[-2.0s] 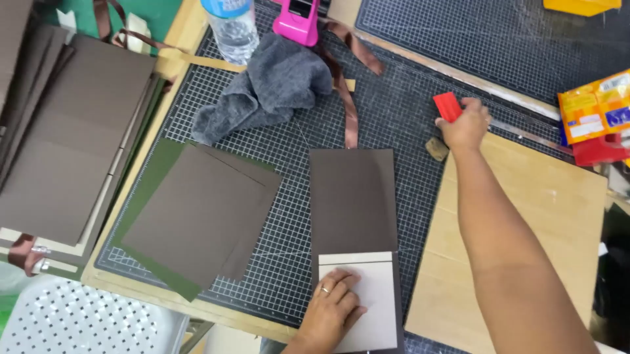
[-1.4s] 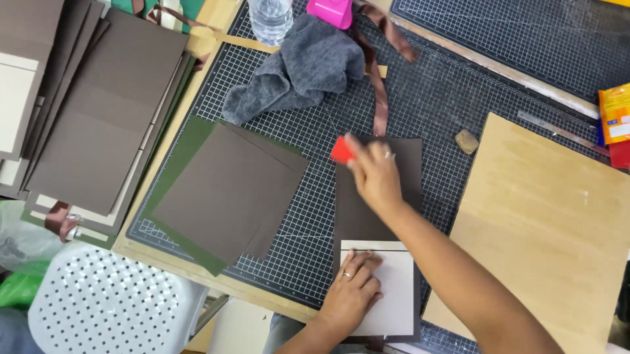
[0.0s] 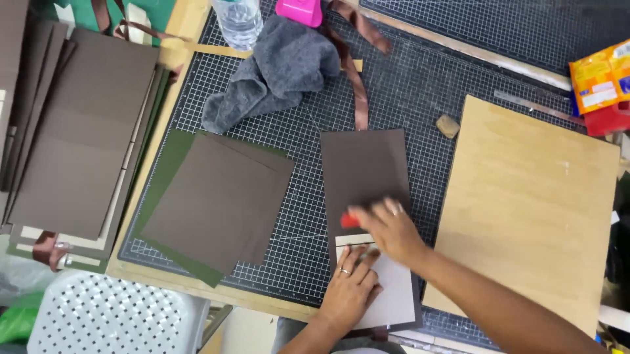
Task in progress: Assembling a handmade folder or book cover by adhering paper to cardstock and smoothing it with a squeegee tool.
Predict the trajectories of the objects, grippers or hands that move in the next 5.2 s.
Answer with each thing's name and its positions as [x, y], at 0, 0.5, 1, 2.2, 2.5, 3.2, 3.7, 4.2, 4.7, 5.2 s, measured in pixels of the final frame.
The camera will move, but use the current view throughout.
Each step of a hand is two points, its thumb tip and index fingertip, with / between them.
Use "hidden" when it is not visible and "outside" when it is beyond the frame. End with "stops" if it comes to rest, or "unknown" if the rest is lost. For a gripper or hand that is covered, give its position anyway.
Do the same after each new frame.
red plastic squeegee: [350, 219] [370, 217] [374, 154] [390, 212] [381, 167] [374, 201] [355, 144] [345, 135] [329, 143] [326, 150]
right hand: [371, 221]/[353, 208] [386, 219]/[371, 207] [385, 161]/[378, 145] [402, 212]/[395, 205] [398, 175]/[389, 155] [398, 202]/[382, 195] [369, 144]/[364, 136] [359, 138]/[353, 128] [341, 145]/[337, 137] [340, 153]/[334, 145]

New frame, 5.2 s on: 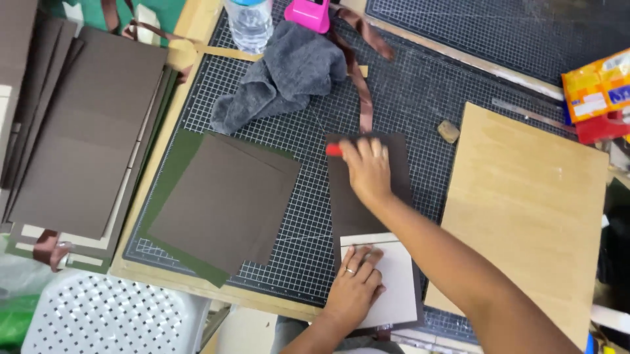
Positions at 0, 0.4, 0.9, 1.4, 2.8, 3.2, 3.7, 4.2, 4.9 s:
red plastic squeegee: [335, 149] [345, 190] [353, 162] [344, 139] [340, 222] [341, 230] [333, 158] [351, 143] [388, 212]
right hand: [348, 153]/[343, 145] [364, 195]/[352, 181] [367, 164]/[362, 155] [357, 143]/[352, 135] [363, 218]/[347, 215] [362, 226]/[350, 224] [350, 161]/[341, 148] [363, 146]/[360, 136] [406, 208]/[395, 199]

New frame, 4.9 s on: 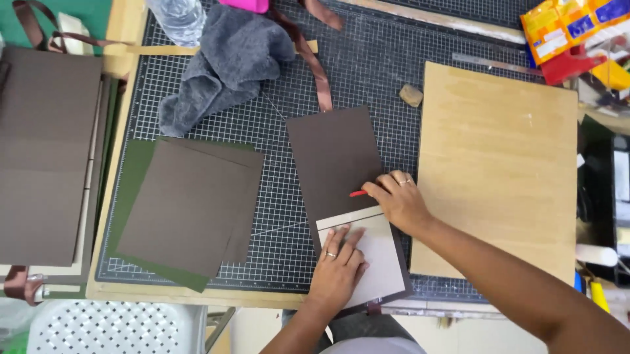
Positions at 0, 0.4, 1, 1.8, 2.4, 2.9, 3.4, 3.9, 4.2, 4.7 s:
red plastic squeegee: [359, 193] [353, 151] [362, 185] [396, 135] [384, 138] [355, 171] [401, 174] [409, 184] [402, 184] [403, 193]
brown folder cover with white panel and ribbons: [346, 208] [346, 208] [346, 208] [346, 208] [346, 208] [346, 207] [347, 223] stops
gray cloth: [230, 65] [230, 65] [230, 65] [230, 65] [230, 65] [230, 65] [230, 65] [224, 55] [258, 66] [348, 90]
right hand: [377, 185]/[364, 179] [370, 153]/[361, 140] [375, 181]/[368, 177] [397, 145]/[405, 130] [393, 126]/[391, 128] [360, 150]/[374, 141] [369, 151]/[368, 145] [373, 152]/[371, 140] [374, 153]/[371, 143] [371, 157]/[368, 148]

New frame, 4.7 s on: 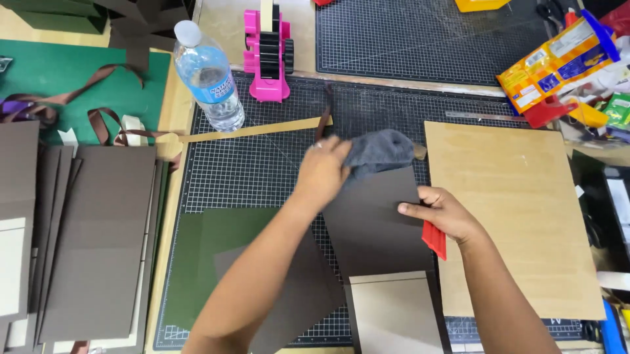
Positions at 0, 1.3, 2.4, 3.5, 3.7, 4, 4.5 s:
red plastic squeegee: [434, 239] [428, 249] [460, 235] [448, 202] [434, 231] [442, 261] [356, 238]
brown folder cover with white panel and ribbons: [385, 268] [376, 269] [400, 261] [355, 199] [346, 212] [343, 221] [333, 221]
gray cloth: [374, 154] [498, 114] [234, 211] [219, 209] [214, 215] stops
left hand: [341, 163]/[349, 144] [451, 110]/[479, 87] [220, 222]/[223, 201] [245, 235]/[225, 221] [300, 242]/[295, 227] [324, 252]/[311, 229] [315, 233]/[305, 220]
right hand: [401, 208]/[396, 200] [396, 217]/[390, 209] [425, 204]/[425, 200] [429, 183]/[436, 202] [418, 211]/[427, 225] [427, 239]/[420, 239] [360, 238]/[355, 229]

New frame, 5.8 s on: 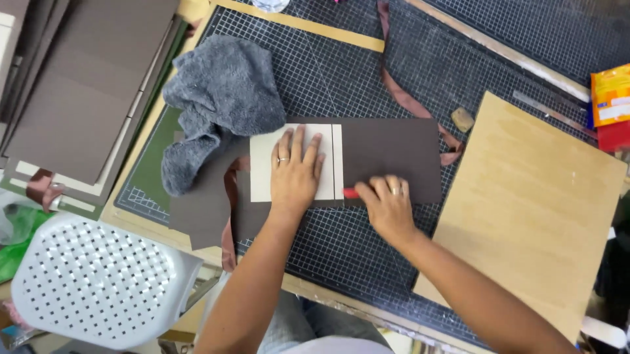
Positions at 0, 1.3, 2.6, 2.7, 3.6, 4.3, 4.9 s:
red plastic squeegee: [352, 193] [383, 166] [351, 133] [351, 126] [357, 191] [392, 141] [370, 134]
right hand: [362, 194]/[358, 187] [376, 172]/[385, 156] [357, 142]/[359, 133] [357, 136]/[359, 127] [366, 187]/[364, 180] [385, 143]/[399, 145] [363, 133]/[378, 139]

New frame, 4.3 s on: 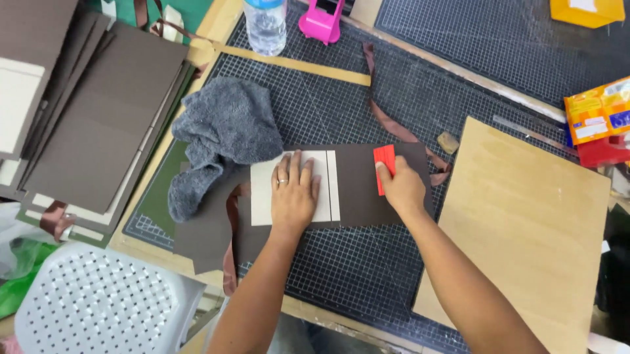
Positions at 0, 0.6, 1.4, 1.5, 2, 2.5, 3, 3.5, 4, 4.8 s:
red plastic squeegee: [384, 165] [364, 159] [354, 173] [356, 174] [362, 196] [355, 202] [360, 204] [366, 202] [411, 257] [407, 281]
left hand: [319, 181]/[310, 164] [319, 180]/[309, 162] [319, 181]/[309, 163] [319, 181]/[309, 163] [318, 180]/[309, 162] [318, 180]/[309, 161] [317, 181]/[309, 162] [318, 182]/[311, 163] [315, 171]/[320, 142] [305, 246]/[295, 179]
right hand: [378, 167]/[391, 168] [356, 158]/[371, 164] [348, 173]/[366, 179] [349, 176]/[367, 181] [354, 196]/[372, 201] [349, 205]/[366, 209] [351, 208]/[366, 211] [361, 201]/[374, 200] [408, 250]/[408, 252] [419, 191]/[438, 193]

